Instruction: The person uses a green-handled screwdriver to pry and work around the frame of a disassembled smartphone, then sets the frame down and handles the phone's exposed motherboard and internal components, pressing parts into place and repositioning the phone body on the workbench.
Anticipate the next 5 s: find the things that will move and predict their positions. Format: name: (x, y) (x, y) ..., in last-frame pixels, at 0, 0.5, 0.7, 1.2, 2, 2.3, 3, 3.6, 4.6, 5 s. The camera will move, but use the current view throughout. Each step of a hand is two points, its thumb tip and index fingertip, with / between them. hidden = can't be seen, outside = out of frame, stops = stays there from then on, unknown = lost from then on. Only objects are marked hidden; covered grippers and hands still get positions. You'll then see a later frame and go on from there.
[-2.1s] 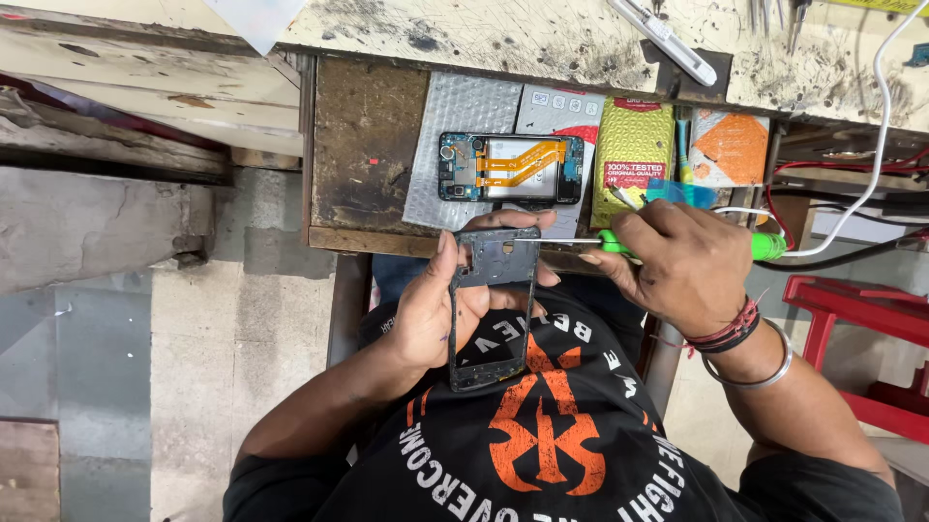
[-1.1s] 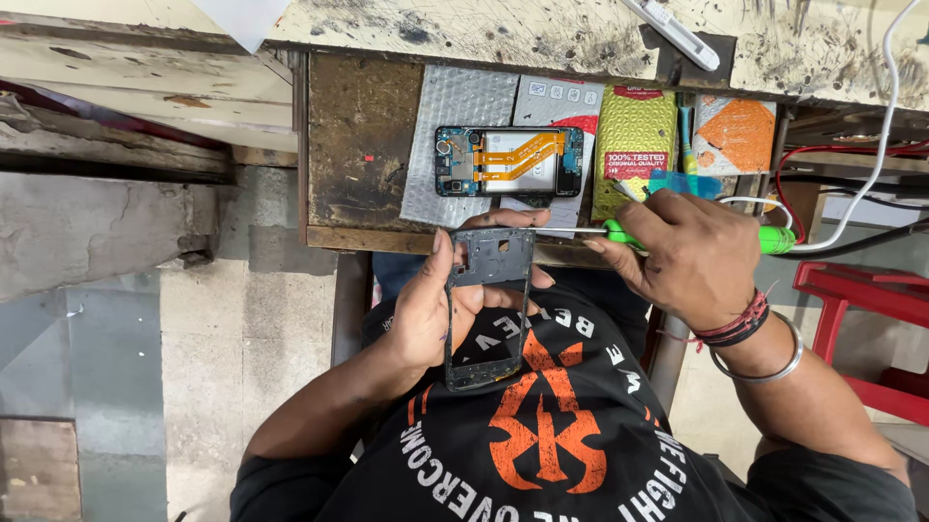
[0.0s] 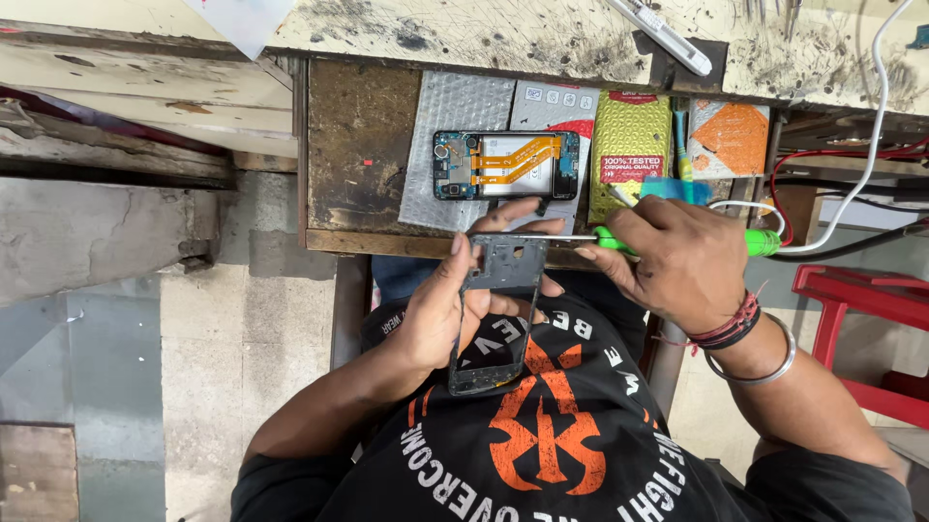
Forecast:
green-handled screwdriver: (649, 239) (642, 239) (639, 241) (638, 239) (622, 242) (621, 245) (624, 239) (618, 250) (618, 247) (606, 255)
right hand: (583, 251)/(620, 230) (574, 253)/(606, 227) (573, 255)/(607, 230) (574, 252)/(610, 229) (559, 253)/(595, 232) (556, 260)/(588, 234) (557, 249)/(597, 233) (550, 267)/(584, 240) (547, 262)/(587, 243) (539, 273)/(571, 246)

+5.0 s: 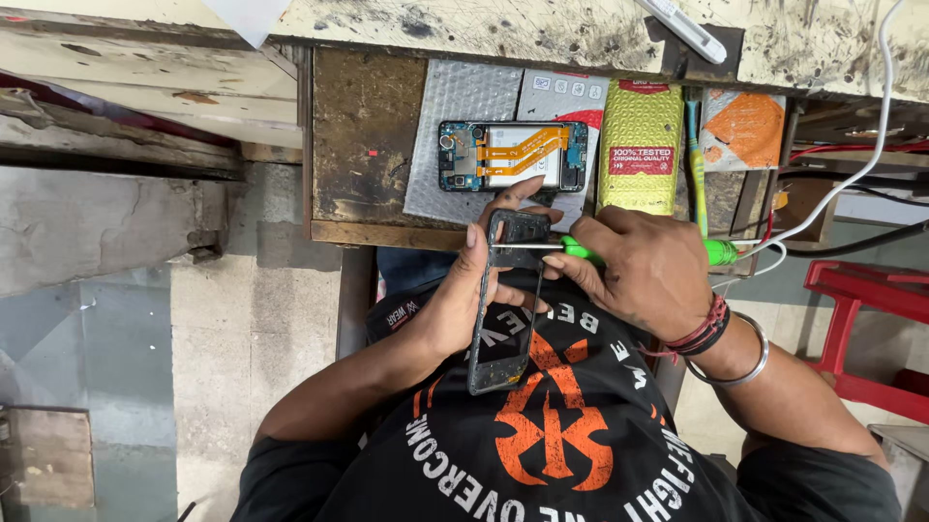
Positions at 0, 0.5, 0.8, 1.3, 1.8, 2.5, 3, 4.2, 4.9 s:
right hand: (546, 266)/(578, 238) (548, 255)/(583, 235) (549, 250)/(584, 233) (551, 265)/(587, 242) (555, 258)/(594, 238) (555, 254)/(596, 237) (557, 245)/(595, 230) stops

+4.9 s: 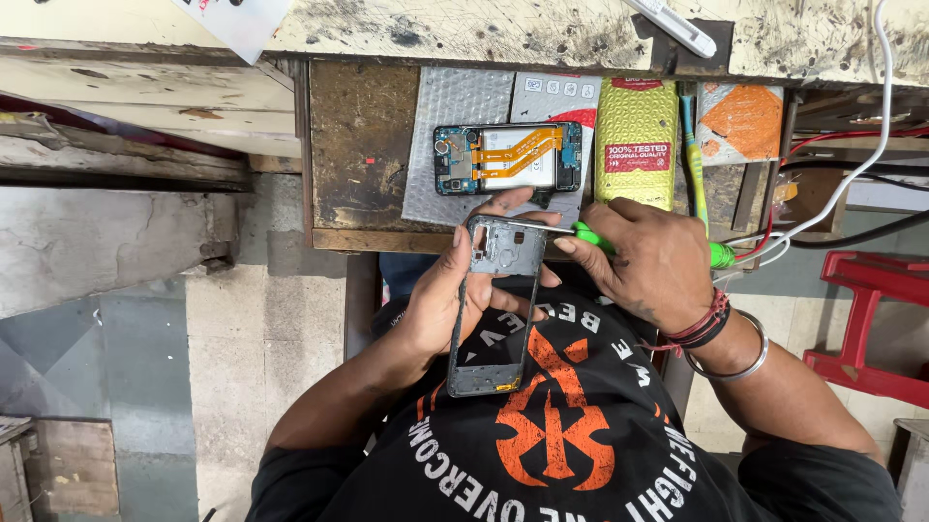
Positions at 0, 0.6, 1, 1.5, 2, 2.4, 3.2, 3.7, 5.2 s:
black plastic phone frame: (498, 303) (493, 303) (488, 300) (482, 297) (481, 298) (480, 298) (485, 288) (490, 272) (487, 261)
left hand: (453, 226)/(525, 192) (451, 225)/(519, 189) (444, 224)/(509, 185) (434, 218)/(499, 182) (432, 220)/(499, 183) (432, 220)/(498, 183) (476, 237)/(495, 193) (485, 233)/(478, 187) (465, 229)/(457, 173)

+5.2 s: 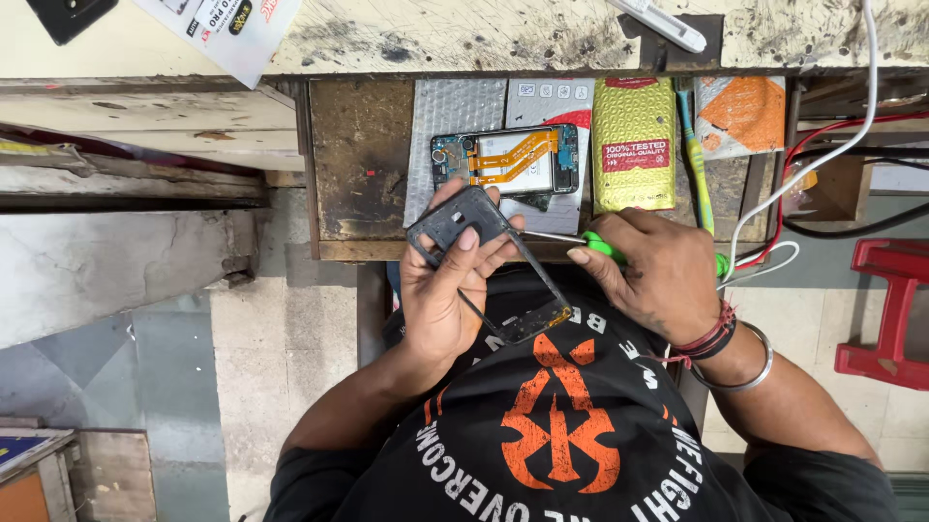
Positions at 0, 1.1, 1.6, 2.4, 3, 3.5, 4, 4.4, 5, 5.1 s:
black plastic phone frame: (489, 265) (494, 270) (501, 278) (473, 256) (481, 263) (485, 267) (479, 264) (486, 268) (466, 227) (466, 206)
green-handled screwdriver: (617, 248) (613, 244) (617, 237) (619, 255) (619, 249) (615, 245) (613, 249) (613, 246) (593, 234) (597, 225)
left hand: (466, 235)/(457, 180) (477, 242)/(472, 192) (490, 250)/(490, 201) (446, 225)/(436, 174) (460, 230)/(454, 178) (464, 237)/(460, 187) (454, 232)/(447, 184) (458, 236)/(453, 185) (450, 227)/(434, 166) (514, 257)/(498, 197)
right hand: (571, 253)/(594, 233) (563, 252)/(595, 237) (566, 243)/(592, 228) (569, 268)/(592, 239) (565, 261)/(592, 236) (561, 260)/(590, 234) (560, 261)/(590, 237) (560, 259)/(590, 236) (559, 260)/(568, 241) (558, 254)/(565, 237)

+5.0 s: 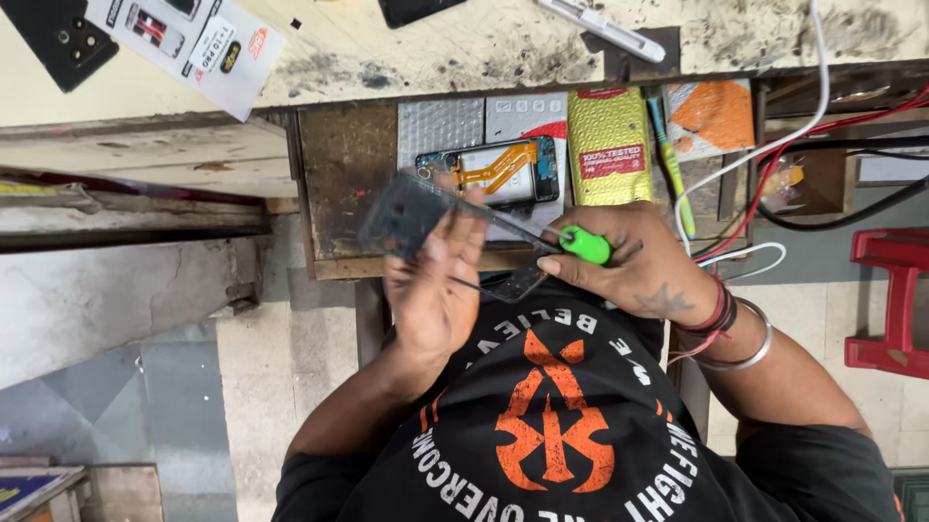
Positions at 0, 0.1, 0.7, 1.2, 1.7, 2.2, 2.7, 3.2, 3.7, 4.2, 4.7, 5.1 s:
black plastic phone frame: (454, 239) (453, 219) (416, 222) (411, 230) (408, 232) (405, 234) (402, 236) (395, 232) stops
green-handled screwdriver: (578, 239) (581, 230) (611, 242) (614, 245) (610, 247) (607, 247) (599, 253) (593, 264) (590, 267) (590, 268) (584, 278) (581, 281)
left hand: (438, 240)/(420, 184) (501, 266)/(481, 209) (463, 250)/(455, 188) (493, 261)/(471, 196) (491, 260)/(470, 199) (488, 261)/(467, 201) (484, 259)/(462, 201) (458, 254)/(450, 188) (413, 246)/(448, 186) stops
right hand: (547, 266)/(555, 247) (544, 261)/(551, 244) (561, 252)/(575, 215) (562, 255)/(579, 220) (558, 257)/(575, 219) (556, 256)/(570, 217) (550, 263)/(566, 231) (539, 277)/(554, 250) (537, 277)/(550, 244) (537, 276)/(552, 244) (532, 287)/(543, 253) (531, 290)/(543, 258)

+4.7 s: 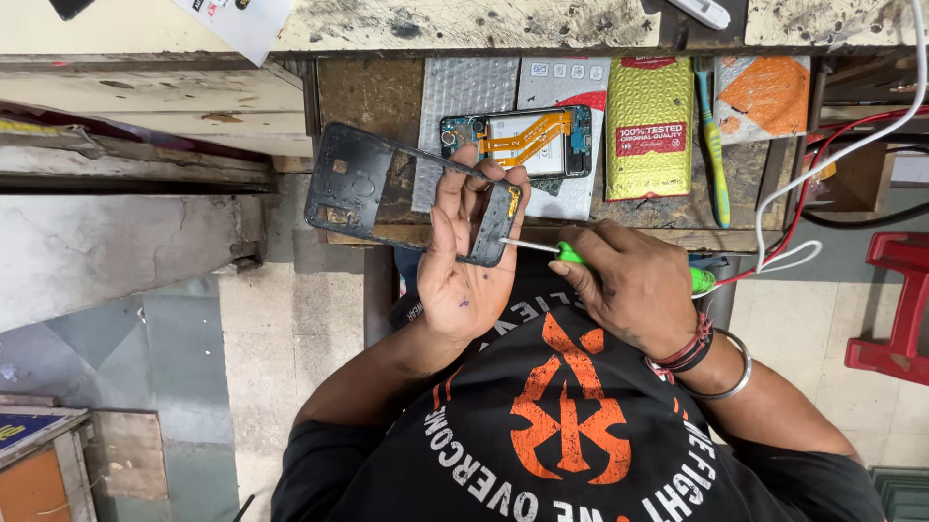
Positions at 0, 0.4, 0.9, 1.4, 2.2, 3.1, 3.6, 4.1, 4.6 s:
right hand: (551, 267)/(565, 232) (549, 270)/(565, 238) (554, 257)/(574, 238) (559, 254)/(574, 229) (560, 260)/(572, 233) (567, 247)/(580, 222) stops

